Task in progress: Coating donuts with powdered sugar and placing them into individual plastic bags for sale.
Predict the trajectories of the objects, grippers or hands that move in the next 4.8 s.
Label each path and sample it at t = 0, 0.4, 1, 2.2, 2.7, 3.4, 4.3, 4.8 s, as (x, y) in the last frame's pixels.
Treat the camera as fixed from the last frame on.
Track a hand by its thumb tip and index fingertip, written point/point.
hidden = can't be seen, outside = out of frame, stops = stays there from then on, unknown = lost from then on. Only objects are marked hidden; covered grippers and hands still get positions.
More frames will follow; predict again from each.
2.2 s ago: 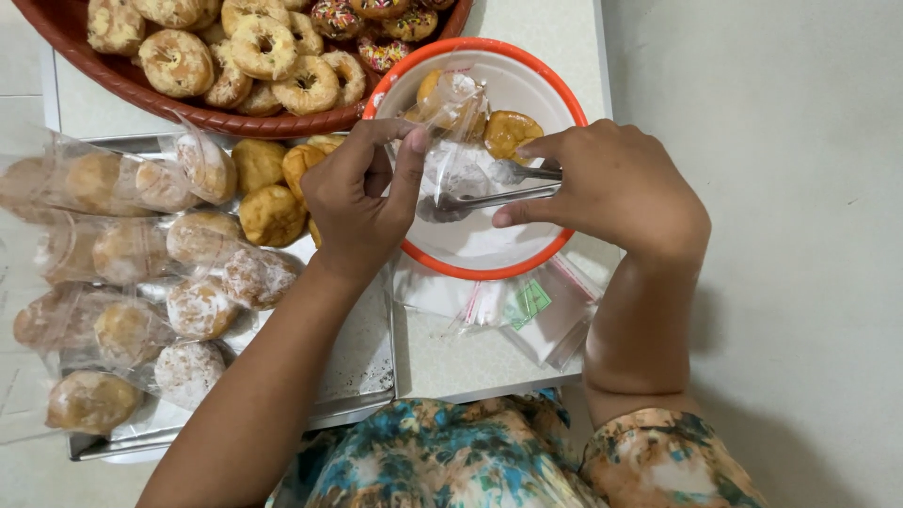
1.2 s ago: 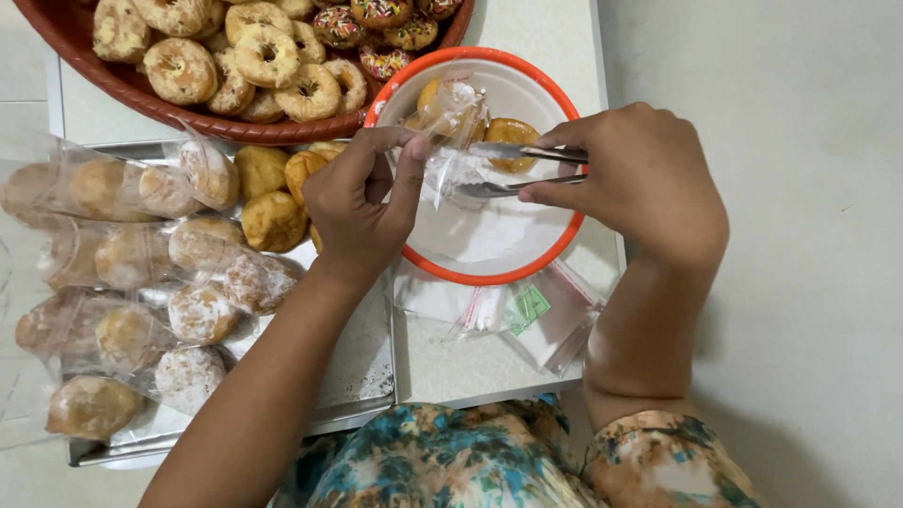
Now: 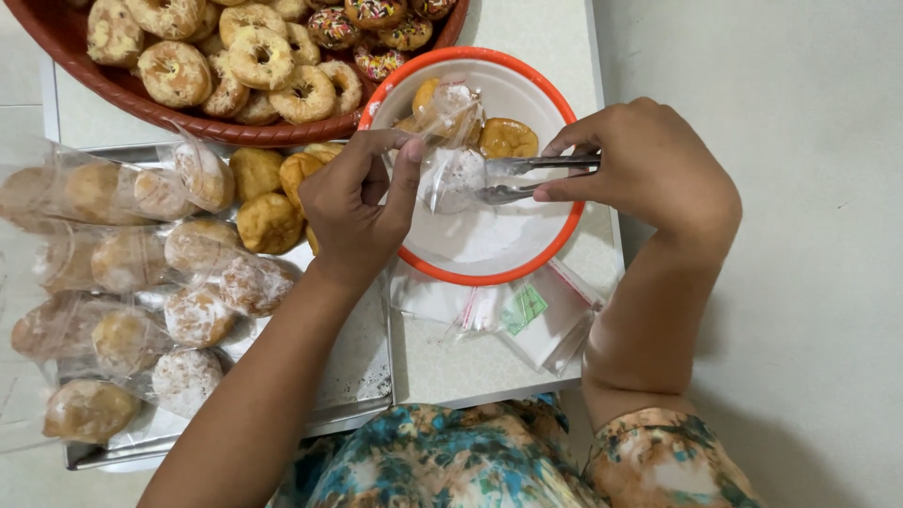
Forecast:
metal tongs: (539, 176) (523, 173) (512, 180) (511, 161) (517, 154) (533, 171) (545, 179) (554, 181)
powdered sugar donut: (456, 179) (454, 177) (440, 183) (444, 162) (445, 156) (466, 184) (483, 192) (491, 190)
right hand: (540, 198)/(548, 165) (525, 187)/(548, 170) (510, 190)/(519, 168) (508, 185)/(523, 153) (517, 178)/(524, 144) (542, 190)/(541, 156) (555, 196)/(552, 175) (563, 195)/(564, 178)

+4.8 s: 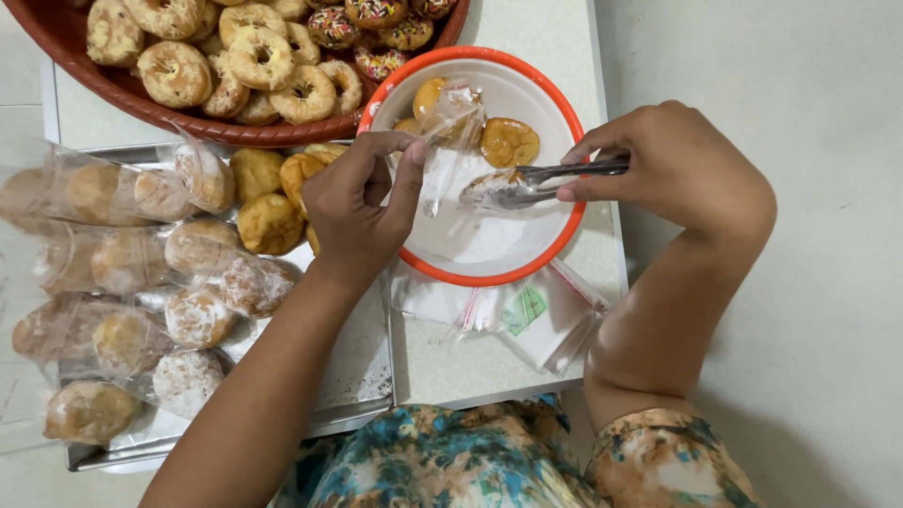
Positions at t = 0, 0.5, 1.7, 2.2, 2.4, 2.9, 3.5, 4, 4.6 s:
metal tongs: (556, 181) (538, 230) (643, 154) (636, 150) (631, 160) (634, 173) (614, 165) (610, 163) (589, 165)
powdered sugar donut: (492, 190) (470, 246) (545, 147) (528, 143) (524, 157) (525, 170) (505, 165) (511, 163) (494, 171)
left hand: (417, 149)/(413, 155) (411, 145)/(413, 143) (424, 145)/(420, 139) (432, 153)/(428, 148) (432, 153)/(429, 145) (444, 163)/(438, 164) (439, 162)/(436, 163) (443, 164)/(433, 172) (446, 170)/(441, 171)
right hand: (565, 195)/(566, 178) (551, 254)/(543, 217) (668, 175)/(673, 132) (648, 178)/(658, 127) (646, 192)/(650, 134) (646, 208)/(649, 142) (621, 190)/(617, 144) (631, 176)/(619, 144) (608, 186)/(600, 147)

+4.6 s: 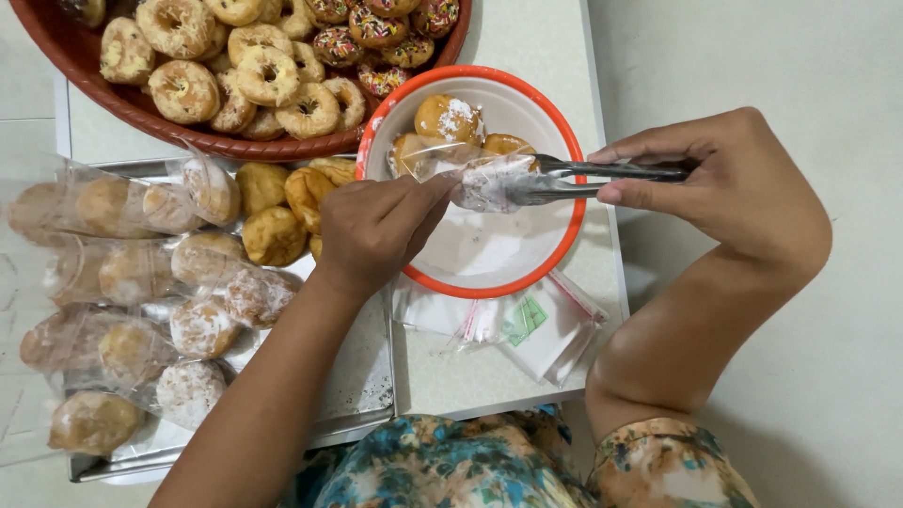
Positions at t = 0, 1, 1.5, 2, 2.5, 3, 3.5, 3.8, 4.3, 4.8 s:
metal tongs: (586, 178) (585, 176) (573, 170) (577, 168) (562, 160) (588, 186) (571, 207) (572, 208) (571, 209) (547, 215)
powdered sugar donut: (494, 183) (492, 180) (478, 168) (484, 164) (469, 157) (495, 190) (499, 209) (499, 207) (497, 208) (491, 220)
clear plastic bag: (444, 164) (454, 168) (441, 161) (446, 164) (445, 160) (468, 186) (485, 207) (489, 203) (488, 203) (487, 214)
left hand: (447, 183)/(443, 184) (451, 187)/(440, 190) (475, 196)/(453, 212) (461, 192)/(457, 197) (457, 192)/(466, 192) (453, 183)/(456, 157) (471, 216)/(487, 198) (465, 230)/(493, 212) (463, 222)/(478, 226) (475, 220)/(487, 219)
right hand: (604, 198)/(596, 161) (604, 194)/(596, 159) (590, 177)/(579, 158) (599, 171)/(588, 159) (591, 161)/(578, 154) (601, 209)/(592, 166) (583, 233)/(579, 186) (583, 230)/(575, 190) (583, 231)/(575, 184) (559, 234)/(552, 197)

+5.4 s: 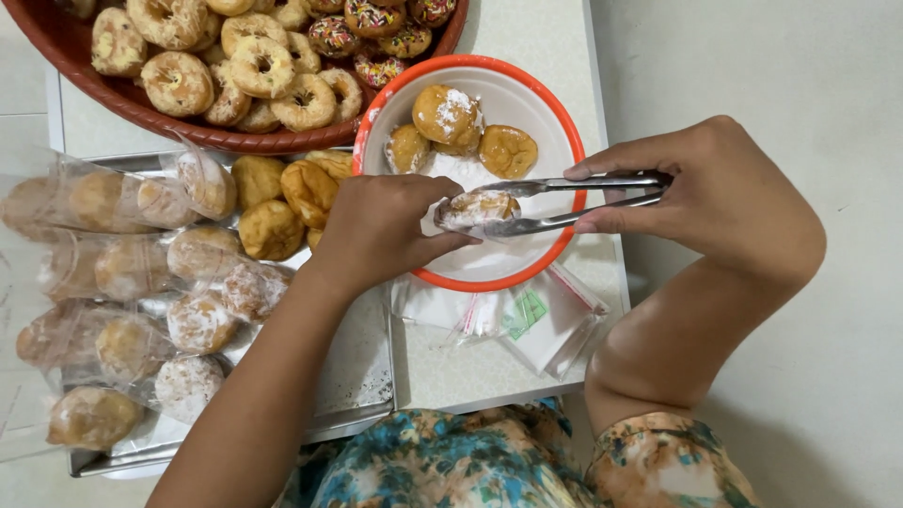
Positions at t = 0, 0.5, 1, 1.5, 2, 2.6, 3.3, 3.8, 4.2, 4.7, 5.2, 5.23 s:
metal tongs: (564, 202) (591, 170) (543, 179) (529, 203) stops
powdered sugar donut: (478, 212) (458, 168) (452, 160) (448, 146) (467, 161) (475, 179) (474, 185) (471, 182) (461, 188) (457, 193) (442, 206) (441, 206)
clear plastic bag: (463, 213) (455, 171) (449, 163) (447, 150) (467, 161) (473, 173) (473, 174) (470, 172) (465, 179) (460, 187) (445, 202) (445, 202)
left hand: (469, 240)/(457, 198) (457, 199)/(428, 162) (459, 188)/(427, 152) (463, 180)/(421, 165) (446, 176)/(435, 158) (438, 171)/(432, 170) (430, 164)/(416, 155) (481, 214)/(448, 196) (478, 208)/(439, 198) (479, 207)/(437, 194) (465, 198)/(424, 214) (466, 200)/(426, 213)
right hand: (588, 231)/(578, 176) (601, 194)/(603, 153) (532, 186)/(524, 150) (509, 153)/(513, 108) (497, 147)/(512, 148) (502, 175)/(514, 168) (502, 170)/(513, 168) (521, 138)/(521, 144) (530, 90)/(519, 70) (459, 148)/(470, 157) (436, 208)/(457, 187) (435, 207)/(455, 187)

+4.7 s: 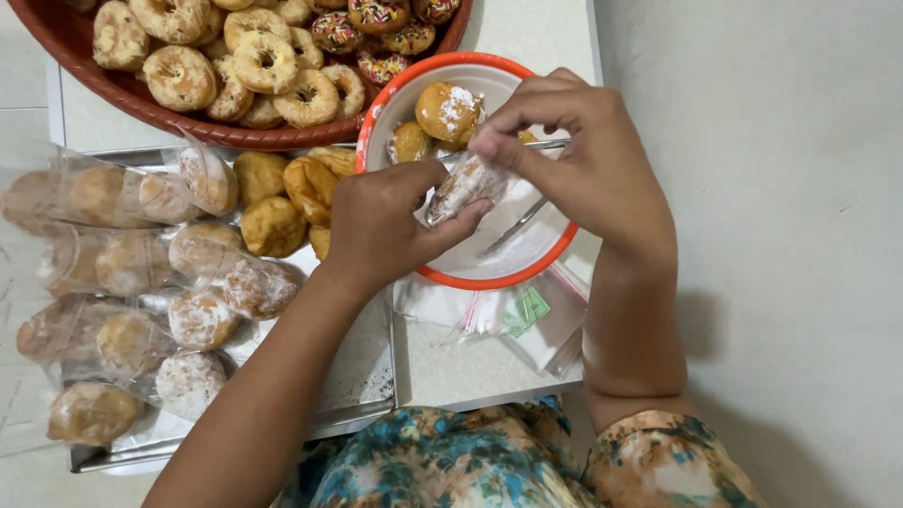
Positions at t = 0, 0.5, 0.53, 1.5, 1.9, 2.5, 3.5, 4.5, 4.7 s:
powdered sugar donut: (464, 189) (449, 202) (448, 202) (467, 178) (472, 173) (485, 188) (216, 392) (188, 398) (182, 404)
clear plastic bag: (467, 183) (452, 198) (452, 198) (472, 169) (469, 163) (484, 184) (208, 378) (191, 379) (188, 382)
bagged white powdered donut: (190, 384) (190, 384) (190, 384) (190, 384) (190, 384) (190, 384) hidden (253, 368) (250, 367)
left hand: (486, 204)/(443, 190) (472, 195)/(430, 210) (472, 197)/(432, 209) (480, 198)/(430, 205) (466, 187)/(456, 183) (469, 198)/(444, 205) (219, 417)/(191, 431) (166, 379)/(124, 371) (162, 384)/(141, 375)
right hand: (469, 144)/(478, 153) (444, 203)/(465, 183) (443, 202)/(464, 183) (546, 70)/(541, 47) (505, 141)/(519, 147) (507, 171)/(516, 174) (568, 93)/(581, 49) (277, 398)/(289, 358) (262, 406)/(274, 349)

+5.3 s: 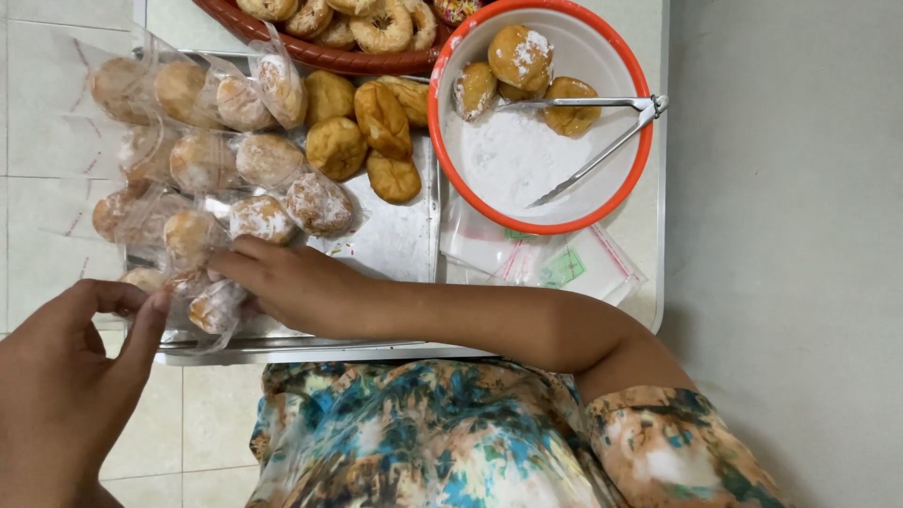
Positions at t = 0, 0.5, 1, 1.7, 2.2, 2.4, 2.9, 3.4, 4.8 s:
bagged white powdered donut: (219, 306) (242, 301) stops
bagged sugar-dusted brown donut: (320, 203) (320, 203) (310, 205) (310, 219) (308, 219) (291, 219) (267, 215) stops
bagged sugar-dusted golden donut: (261, 220) (261, 220) (261, 220) (266, 225) (268, 223) (241, 217) (224, 216) stops
bagged golden donut: (190, 236) (190, 236) (199, 236) (210, 236) (195, 227) (188, 224) (171, 215) (189, 234) (189, 234)
left hand: (164, 296)/(143, 311) (218, 256)/(191, 243) (244, 209)/(197, 215) (210, 266)/(200, 212) (213, 219)/(211, 216) (185, 209)/(212, 207) (198, 210)/(170, 177) (204, 136)/(177, 156) (251, 156)/(196, 154)
right hand: (264, 291)/(205, 265) (266, 309)/(243, 266) (298, 246)/(318, 170) (310, 259)/(305, 170) (312, 256)/(302, 181) (307, 259)/(287, 192) (285, 257)/(263, 175) (288, 255)/(276, 172) (301, 253)/(272, 167)

